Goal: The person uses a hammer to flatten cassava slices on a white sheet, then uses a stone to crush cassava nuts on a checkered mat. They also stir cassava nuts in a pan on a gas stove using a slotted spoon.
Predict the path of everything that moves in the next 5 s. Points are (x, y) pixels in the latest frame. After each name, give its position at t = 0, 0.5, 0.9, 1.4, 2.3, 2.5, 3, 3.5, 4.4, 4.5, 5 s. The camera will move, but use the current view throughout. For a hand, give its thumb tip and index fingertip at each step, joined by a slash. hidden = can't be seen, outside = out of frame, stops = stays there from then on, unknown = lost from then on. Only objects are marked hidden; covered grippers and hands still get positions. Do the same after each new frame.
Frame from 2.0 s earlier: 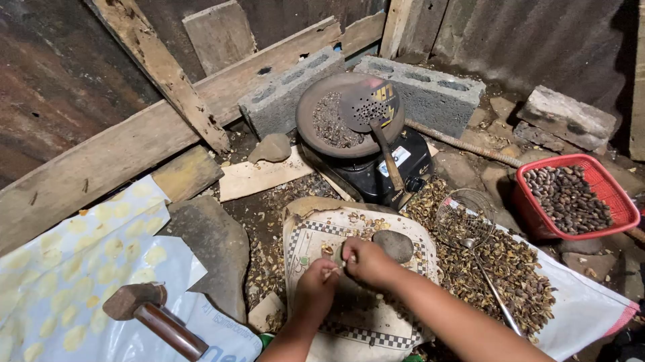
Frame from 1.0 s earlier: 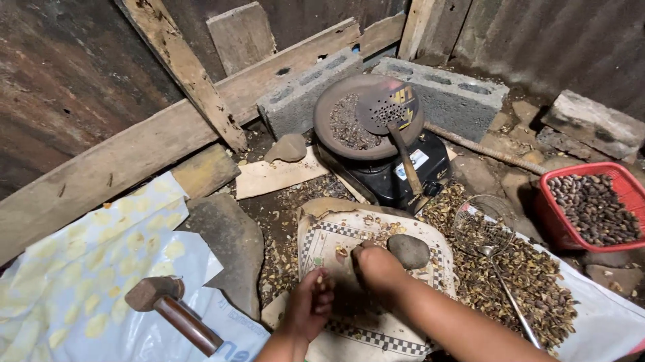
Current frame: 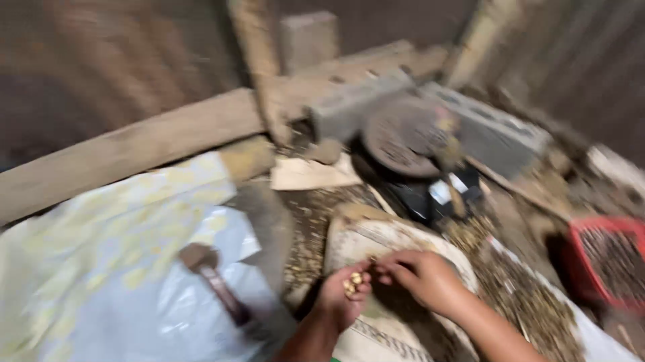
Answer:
metal hammer with brown handle: (212, 276) (212, 276) (236, 257) (260, 265) (182, 235) (180, 230) (188, 243) (168, 232) (170, 230) (137, 243) (182, 230)
handful of pale shelled nut kernels: (353, 285) (74, 263) hidden hidden (42, 274) stops
left hand: (356, 267)/(365, 265) (116, 233)/(134, 227) (145, 262)/(142, 252) (164, 259)/(163, 256) (176, 302)/(175, 293) (170, 302)/(173, 293) (141, 263)/(143, 256) (175, 264)/(175, 248) (186, 269)/(190, 260) (184, 276)/(179, 260) (192, 301)/(149, 265)
right hand: (392, 268)/(384, 267) (240, 296)/(259, 275) (245, 269)/(260, 250) (267, 282)/(282, 258) (199, 252)/(217, 239) (193, 250)/(214, 240) (201, 252)/(221, 243) (189, 255)/(196, 244) (189, 254)/(213, 253) (165, 259)/(172, 247) (194, 254)/(216, 242)

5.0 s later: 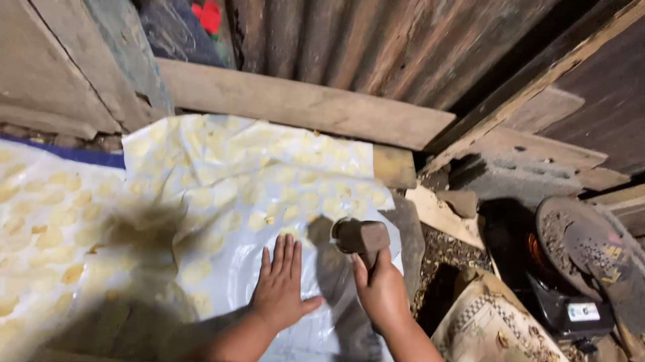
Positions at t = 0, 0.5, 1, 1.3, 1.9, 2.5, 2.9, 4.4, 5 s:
metal hammer with brown handle: (367, 242) (346, 250) (342, 250) (362, 259) (326, 270) (359, 248) (322, 272) (320, 269) (320, 253)
left hand: (322, 305)/(295, 244) (272, 235)/(273, 224) (300, 271)/(306, 259) (301, 269)/(302, 245) (286, 238)/(285, 232) (300, 267)/(302, 262) (264, 229)/(270, 218) (277, 259)/(269, 229) (285, 269)/(272, 232)
right hand: (351, 265)/(370, 263) (344, 260)/(363, 257) (337, 267)/(354, 267) (345, 282)/(351, 273) (322, 288)/(340, 275) (347, 271)/(362, 275) (322, 283)/(339, 272) (317, 287)/(334, 283) (319, 273)/(334, 271)

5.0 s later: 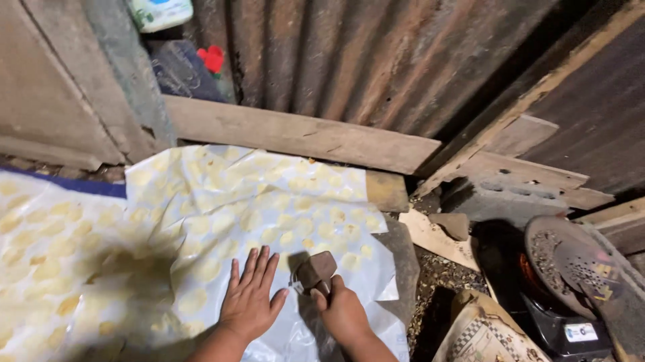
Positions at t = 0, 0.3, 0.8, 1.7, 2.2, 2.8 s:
metal hammer with brown handle: (319, 273) (370, 255) (374, 271) (374, 271) (374, 248) (351, 271)
left hand: (284, 290)/(271, 254) (301, 287)/(283, 247) (106, 268)/(65, 263) (82, 279)/(54, 288) outside/(317, 333) outside/(316, 344)
right hand: (318, 293)/(333, 290) (362, 270)/(378, 270) (413, 262)/(421, 267) (401, 258)/(410, 263) (366, 268)/(379, 267) (345, 299)/(360, 289)

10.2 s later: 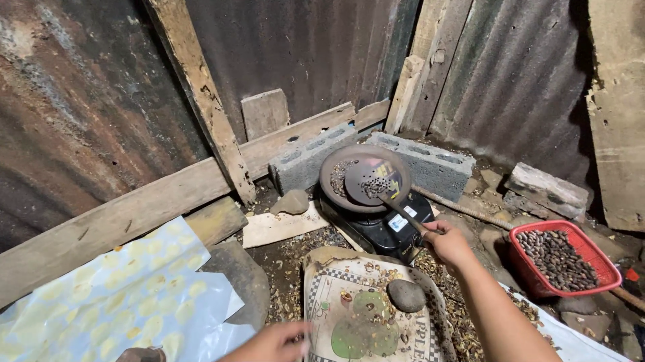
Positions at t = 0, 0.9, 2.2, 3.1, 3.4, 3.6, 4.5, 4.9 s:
smooth round grey stone: (406, 295) (406, 295) (392, 288) (383, 306) (380, 304) (377, 308) (369, 305) (360, 295)
slotted spoon with wooden handle: (384, 198) (387, 194) (376, 187) stops
left hand: (309, 328)/(315, 315) (358, 311)/(363, 310) (353, 321)/(353, 309) (351, 318)/(350, 299) (357, 311)/(350, 300) (359, 310)/(355, 302) (351, 308)/(347, 297) (345, 321)/(341, 306)
right hand: (424, 232)/(423, 229) (427, 237)/(424, 229) (388, 309)/(386, 288) (380, 309)/(385, 291) (379, 309)/(385, 293) (379, 321)/(380, 300) (368, 314)/(368, 294) (359, 303)/(354, 286)

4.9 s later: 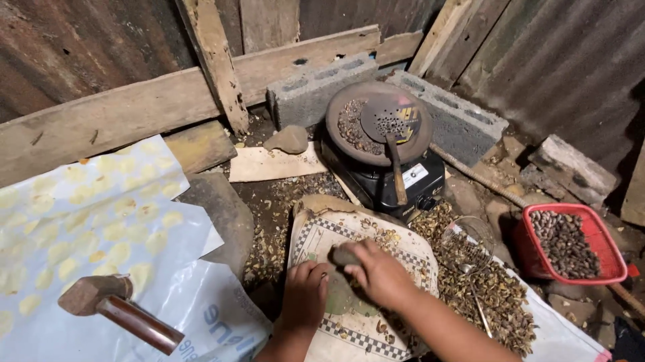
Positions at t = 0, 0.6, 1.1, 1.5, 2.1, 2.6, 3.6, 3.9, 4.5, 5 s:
smooth round grey stone: (346, 256) (341, 260) (350, 255) (345, 253) (348, 271) (337, 254) (346, 270) (340, 253) (345, 265) (338, 252)
right hand: (345, 267)/(342, 247) (341, 268)/(341, 246) (349, 265)/(354, 241) (342, 263)/(342, 247) (347, 280)/(346, 260) (336, 265)/(338, 244) (344, 276)/(348, 251) (339, 262)/(343, 244) (343, 270)/(347, 253) (334, 261)/(339, 241)

